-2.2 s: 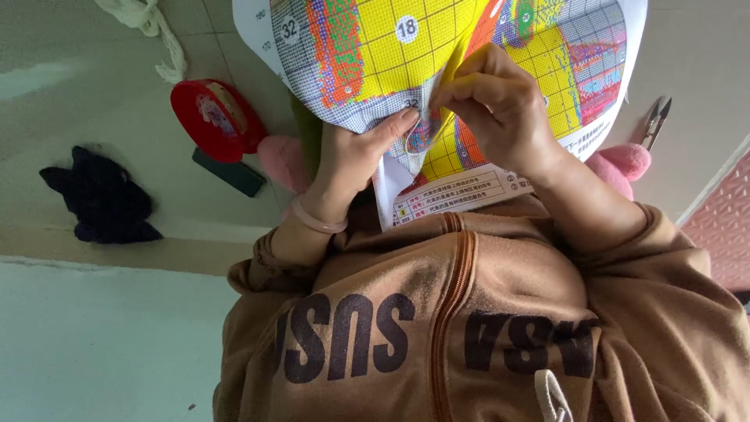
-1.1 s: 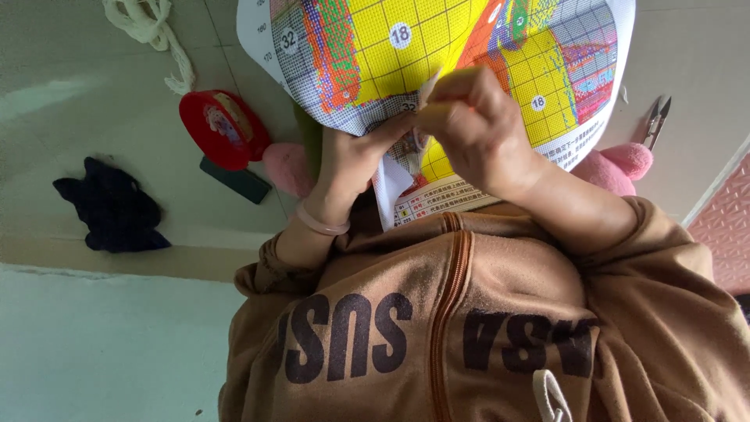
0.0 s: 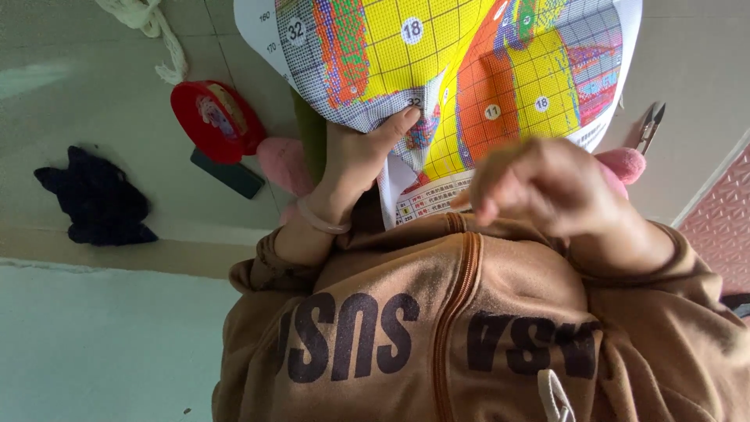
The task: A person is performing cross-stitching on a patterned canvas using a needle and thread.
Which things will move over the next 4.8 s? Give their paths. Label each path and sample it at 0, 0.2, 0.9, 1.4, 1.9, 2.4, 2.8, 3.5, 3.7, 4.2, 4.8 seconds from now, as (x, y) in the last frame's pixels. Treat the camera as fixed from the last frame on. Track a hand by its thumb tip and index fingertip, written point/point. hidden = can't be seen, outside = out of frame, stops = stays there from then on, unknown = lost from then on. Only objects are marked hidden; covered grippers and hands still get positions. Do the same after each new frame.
needle with pale thread: (462, 206) (437, 111) (423, 111) (424, 110) (426, 110) (425, 111) (409, 111) (432, 111) (425, 109) stops
left hand: (416, 115)/(403, 86) (414, 110)/(387, 67) (413, 110)/(396, 72) (414, 110)/(396, 69) (416, 111)/(393, 77) (415, 111)/(393, 73) (419, 104)/(401, 80) (410, 106)/(387, 65) (410, 107)/(385, 65) (410, 109)/(394, 73) (415, 113)/(401, 81)
right hand: (495, 196)/(485, 219) (452, 105)/(449, 108) (449, 111)/(434, 107) (446, 108)/(436, 105) (438, 98)/(435, 98) (431, 99)/(437, 103) (425, 105)/(414, 106) (443, 105)/(445, 107) (443, 106)/(435, 102) (449, 106)/(432, 104) (438, 89)/(436, 96)

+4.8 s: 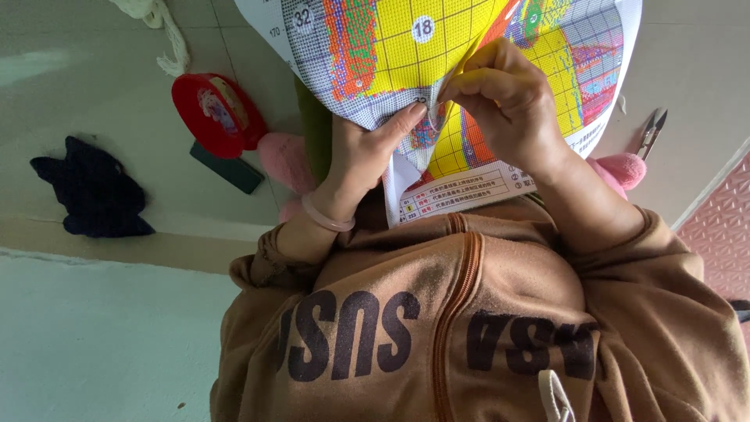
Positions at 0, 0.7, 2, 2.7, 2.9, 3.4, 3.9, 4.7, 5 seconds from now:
needle with pale thread: (435, 104) (433, 106) (434, 107) (414, 124) (420, 119) (433, 107) (428, 107) (431, 105) (426, 108)
left hand: (423, 112)/(410, 79) (422, 107)/(400, 64) (420, 106)/(404, 64) (419, 106)/(402, 75) (415, 109)/(403, 76) (414, 103)/(387, 54) (417, 103)/(395, 59) (419, 108)/(400, 69) (422, 109)/(400, 71)
right hand: (446, 88)/(445, 95) (443, 94)/(442, 94) (444, 91)/(442, 96) (436, 106)/(417, 121) (511, 132)/(580, 105) (449, 105)/(441, 103) (453, 106)/(439, 107) (443, 89)/(441, 90) (439, 92)/(443, 96)

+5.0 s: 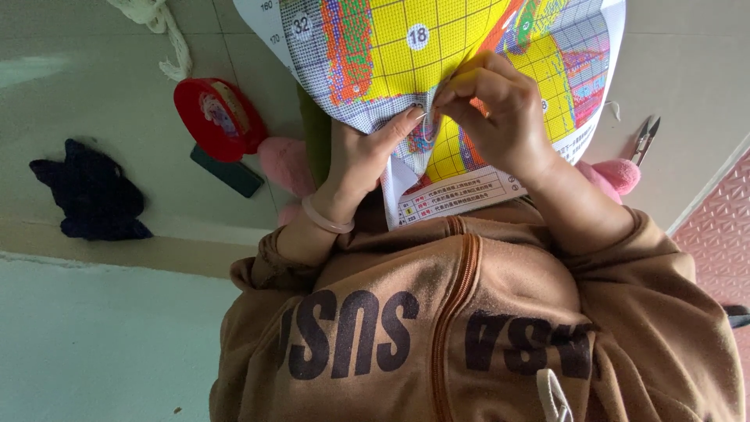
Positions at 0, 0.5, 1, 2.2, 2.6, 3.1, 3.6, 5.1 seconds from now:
patterned cross-stitch canvas: (444, 76) (444, 75) (444, 74) (442, 75) (444, 76) (422, 80) (434, 78) (436, 81)
needle with pale thread: (425, 114) (449, 141) (434, 110) (430, 108) (427, 108) (460, 178) (395, 179) (418, 113)
left hand: (421, 114)/(400, 77) (415, 111)/(395, 73) (413, 109)/(388, 65) (417, 107)/(397, 68) (422, 108)/(410, 77) (401, 109)/(381, 81) (400, 103)/(373, 75) (404, 113)/(382, 75)
right hand: (438, 98)/(442, 102) (471, 128)/(477, 134) (450, 106)/(443, 106) (437, 96)/(435, 98) (440, 97)/(439, 105) (508, 171)/(499, 197) (409, 191)/(403, 189) (438, 114)/(429, 110)

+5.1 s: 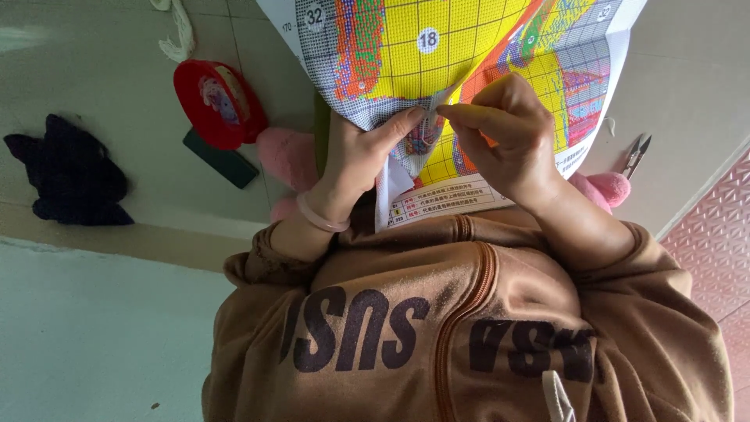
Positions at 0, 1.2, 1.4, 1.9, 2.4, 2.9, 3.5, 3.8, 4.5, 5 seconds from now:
needle with pale thread: (434, 111) (437, 114) (435, 113) (436, 114) (449, 108) (431, 108) (437, 109) (437, 110) (432, 119) (470, 204)
left hand: (420, 110)/(400, 70) (425, 116)/(404, 75) (424, 114)/(400, 72) (422, 109)/(395, 67) (416, 105)/(394, 62) (417, 108)/(397, 66) (419, 108)/(397, 68) (422, 111)/(411, 76) (435, 105)/(398, 60) (416, 109)/(394, 68)
right hand: (453, 114)/(445, 109) (444, 102)/(442, 104) (441, 103)/(444, 111) (460, 98)/(452, 113) (470, 97)/(462, 103) (453, 110)/(441, 106) (450, 95)/(449, 99) (444, 100)/(442, 101) (442, 112)/(429, 125) (512, 188)/(503, 202)

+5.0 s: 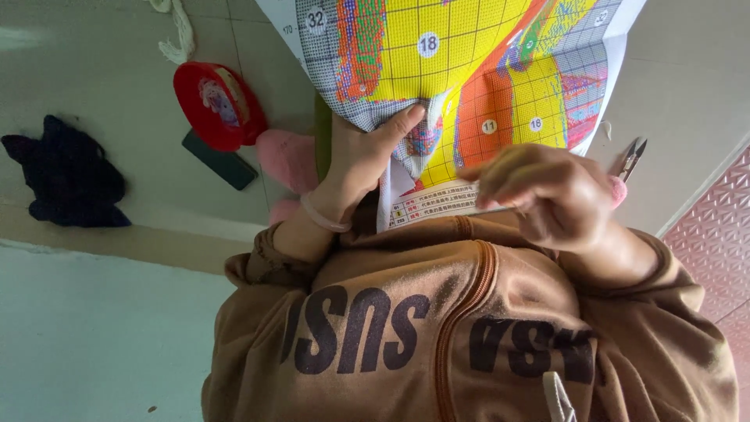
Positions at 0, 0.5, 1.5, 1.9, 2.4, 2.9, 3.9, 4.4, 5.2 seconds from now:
needle with pale thread: (471, 206) (434, 113) stops
left hand: (418, 112)/(395, 71) (420, 108)/(397, 64) (422, 110)/(406, 70) (422, 108)/(405, 68) (422, 108)/(407, 73) (423, 109)/(414, 79) (424, 109)/(416, 81) (424, 111)/(409, 75) (427, 119)/(402, 83)
right hand: (512, 190)/(504, 205) (450, 112)/(447, 108) (444, 104)/(440, 109) (458, 101)/(443, 101) (454, 96)/(444, 100) (444, 98)/(441, 107) (447, 102)/(443, 104) stops

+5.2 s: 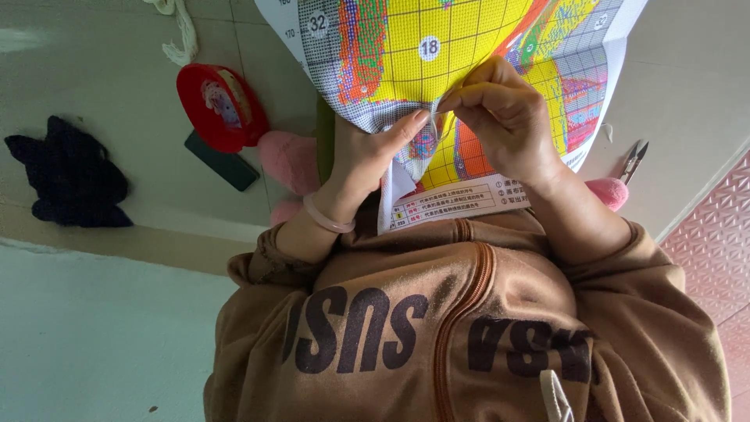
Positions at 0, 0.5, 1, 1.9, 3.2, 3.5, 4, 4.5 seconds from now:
needle with pale thread: (435, 114) (434, 114) (432, 115) (471, 185) (436, 110) stops
left hand: (426, 122)/(401, 86) (424, 121)/(408, 92) (426, 127)/(412, 100) (420, 110)/(397, 70) (420, 109)/(398, 68) (437, 107)/(403, 71) (421, 108)/(404, 68) (421, 108)/(402, 69)
right hand: (449, 104)/(443, 105) (447, 103)/(441, 106) (441, 104)/(440, 112) (521, 176)/(512, 199) (455, 111)/(448, 110) (461, 117)/(445, 111) (452, 95)/(446, 98) (445, 98)/(441, 101)

